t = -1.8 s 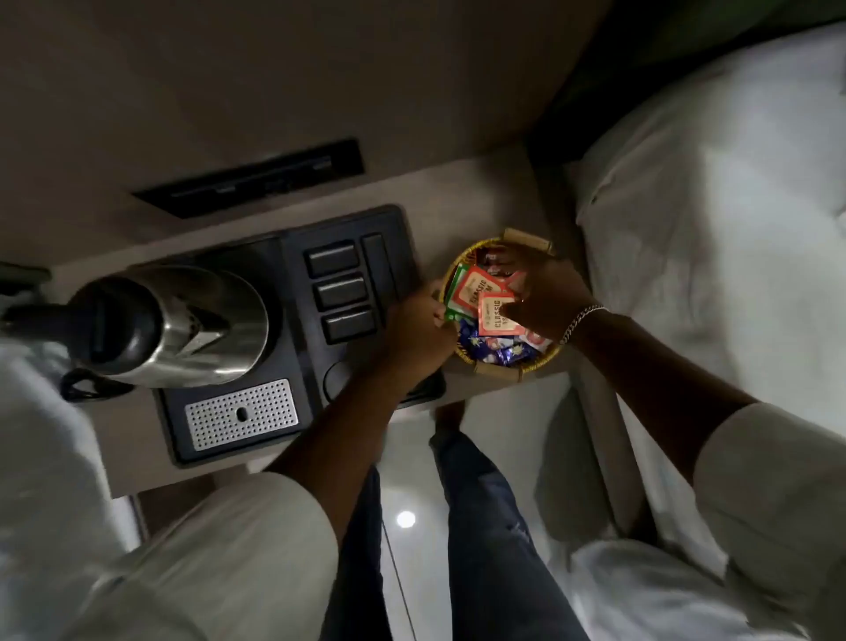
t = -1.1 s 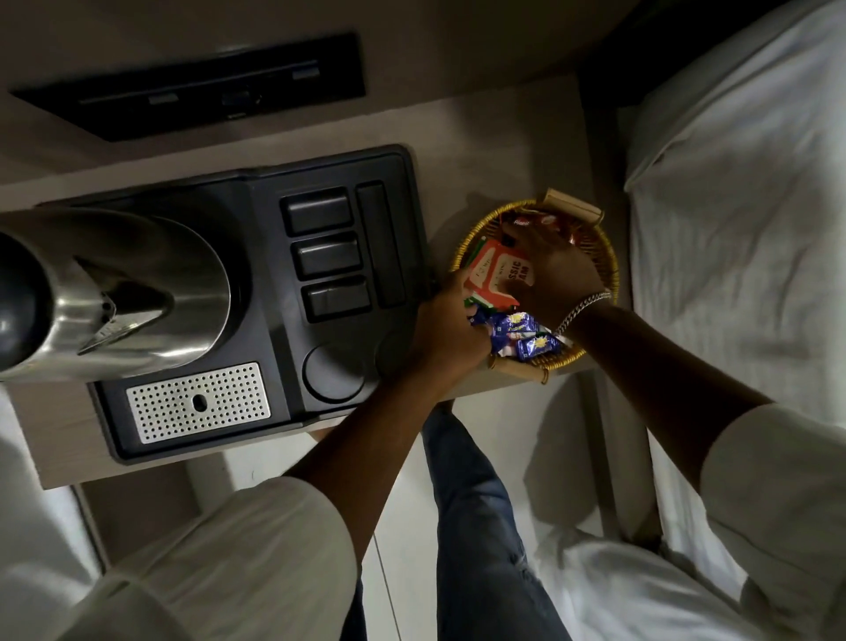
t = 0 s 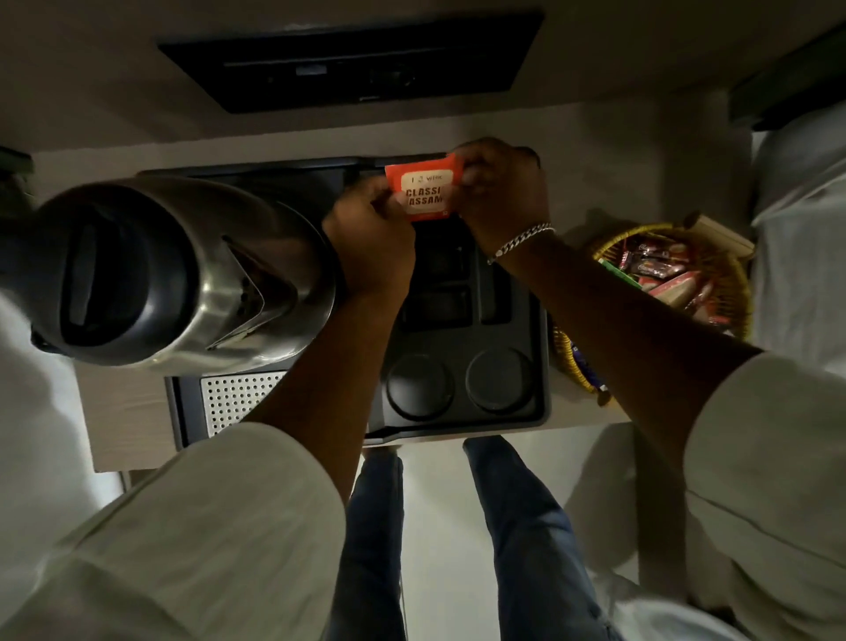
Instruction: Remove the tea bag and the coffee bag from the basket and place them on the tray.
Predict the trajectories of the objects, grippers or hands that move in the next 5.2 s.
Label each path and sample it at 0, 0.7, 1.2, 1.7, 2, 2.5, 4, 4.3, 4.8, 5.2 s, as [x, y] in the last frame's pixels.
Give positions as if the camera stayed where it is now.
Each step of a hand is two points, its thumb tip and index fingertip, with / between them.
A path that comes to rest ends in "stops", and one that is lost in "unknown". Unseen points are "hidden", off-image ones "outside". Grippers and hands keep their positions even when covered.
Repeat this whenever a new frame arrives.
blue sachets: [586, 370] [586, 370] [604, 373] [486, 316] [438, 310] [428, 300] [432, 307] stops
white sachets with red logo: [705, 354] [705, 354] [705, 354] [705, 354] [705, 354] [705, 354] [702, 364] [667, 311] [432, 247] [425, 247]
left hand: [394, 187]/[391, 178] [550, 288]/[564, 272] [618, 373]/[618, 345] [472, 319]/[483, 312] [405, 314]/[416, 307] [401, 317]/[401, 284] [684, 358]/[699, 311] [666, 317]/[652, 294] [427, 238]/[416, 236] [396, 242]/[395, 229]
right hand: [452, 193]/[455, 168] [708, 316]/[709, 304] [640, 383]/[644, 360] [633, 362]/[640, 363] [501, 315]/[507, 297] [444, 290]/[425, 259] [709, 355]/[738, 310] [677, 309]/[699, 258] [455, 239]/[454, 231] [479, 254]/[489, 223]

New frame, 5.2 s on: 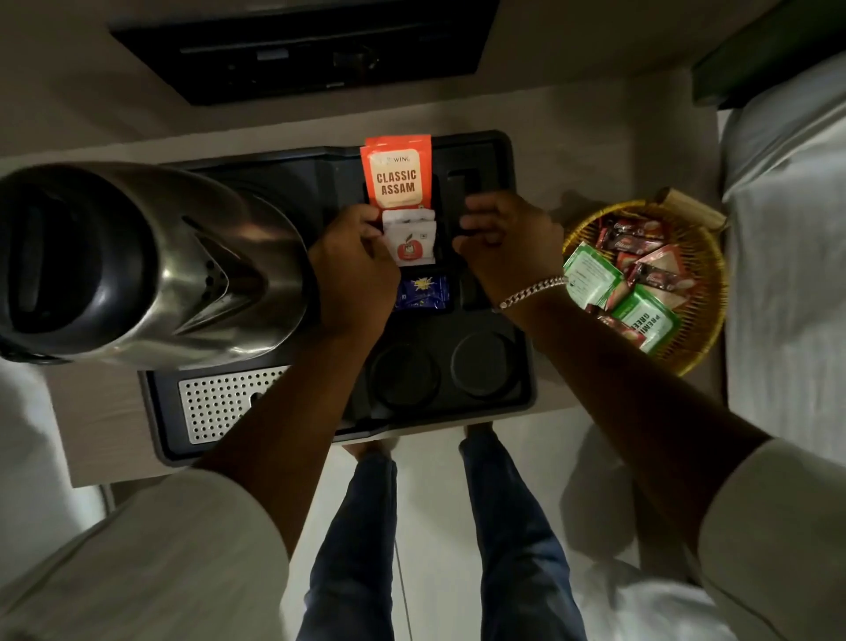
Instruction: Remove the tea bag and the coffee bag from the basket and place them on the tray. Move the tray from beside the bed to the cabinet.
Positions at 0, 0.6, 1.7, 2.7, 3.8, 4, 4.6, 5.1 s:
red coffee stick sachets: [631, 235] [631, 235] [662, 246] [476, 236] [453, 255] stops
black serving tray: [324, 304] [324, 304] [324, 304] [324, 304] [336, 314] [336, 323] outside hidden
left hand: [376, 229]/[374, 216] [598, 297]/[607, 277] [629, 257]/[637, 224] [448, 233]/[449, 231] [119, 331]/[150, 361] [99, 330]/[160, 356] outside unknown
right hand: [460, 237]/[468, 205] [679, 328]/[695, 305] [677, 285]/[681, 246] [487, 264]/[492, 264] [492, 348]/[533, 328] [509, 340]/[542, 321] outside/[591, 607] unknown

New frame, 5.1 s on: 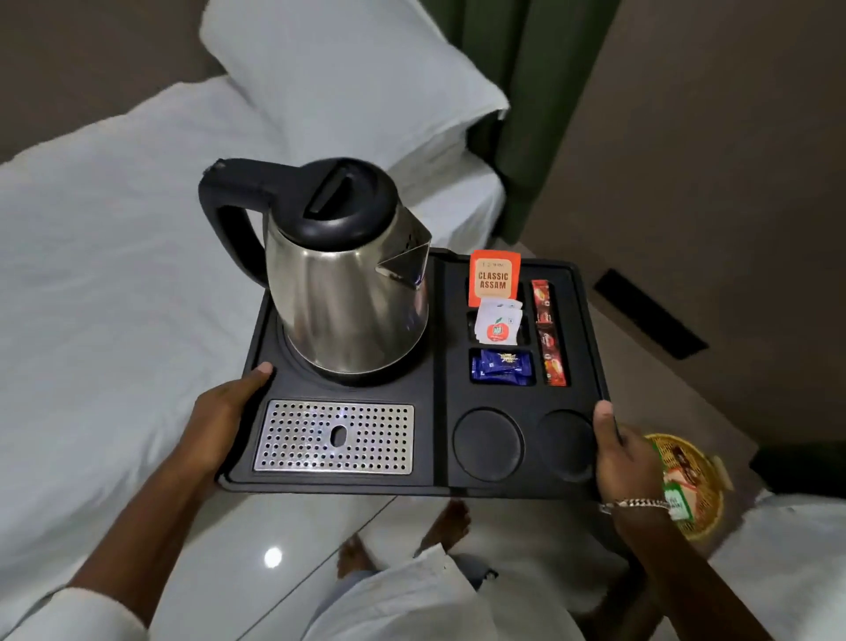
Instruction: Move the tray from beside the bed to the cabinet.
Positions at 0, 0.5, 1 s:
black serving tray: [430, 383] [106, 542] outside
left hand: [266, 377]/[279, 400] outside outside
right hand: [598, 403]/[592, 455] [285, 438]/[312, 471] outside

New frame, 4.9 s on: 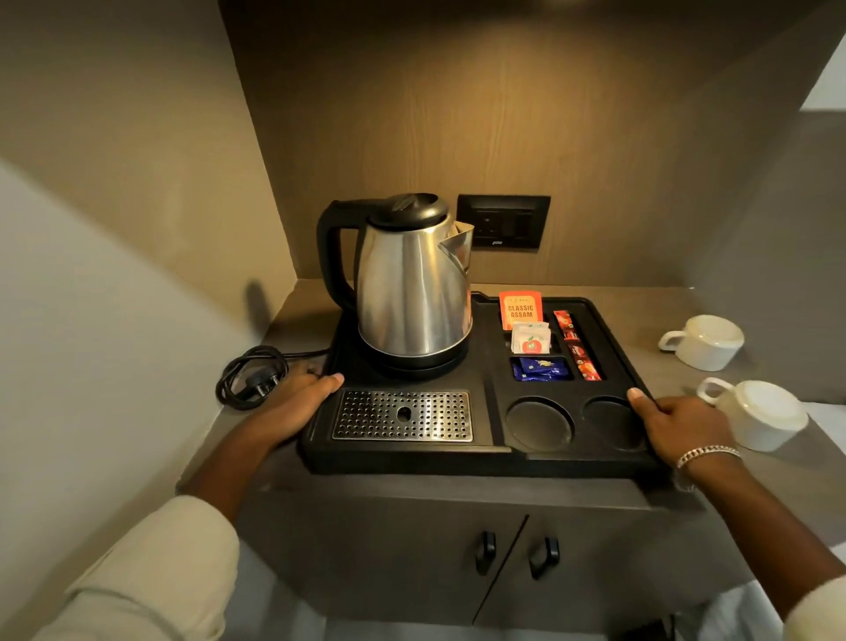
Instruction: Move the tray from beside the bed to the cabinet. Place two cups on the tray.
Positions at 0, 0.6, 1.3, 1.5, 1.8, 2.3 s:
white cup: [763, 414] [763, 414] [769, 426] [740, 414] [755, 413] [565, 395]
white cup: [709, 342] [709, 342] [712, 352] [681, 347] [712, 341] [674, 371]
left hand: [342, 373]/[334, 379] [338, 366]/[326, 377] [817, 444]/[759, 391] [830, 457]/[753, 382] [805, 440]/[745, 375] [633, 417]/[576, 364]
right hand: [633, 385]/[645, 432] [644, 403]/[650, 420] [737, 363]/[745, 321] [709, 365]/[697, 318] [725, 358]/[717, 323] [719, 391]/[683, 356]

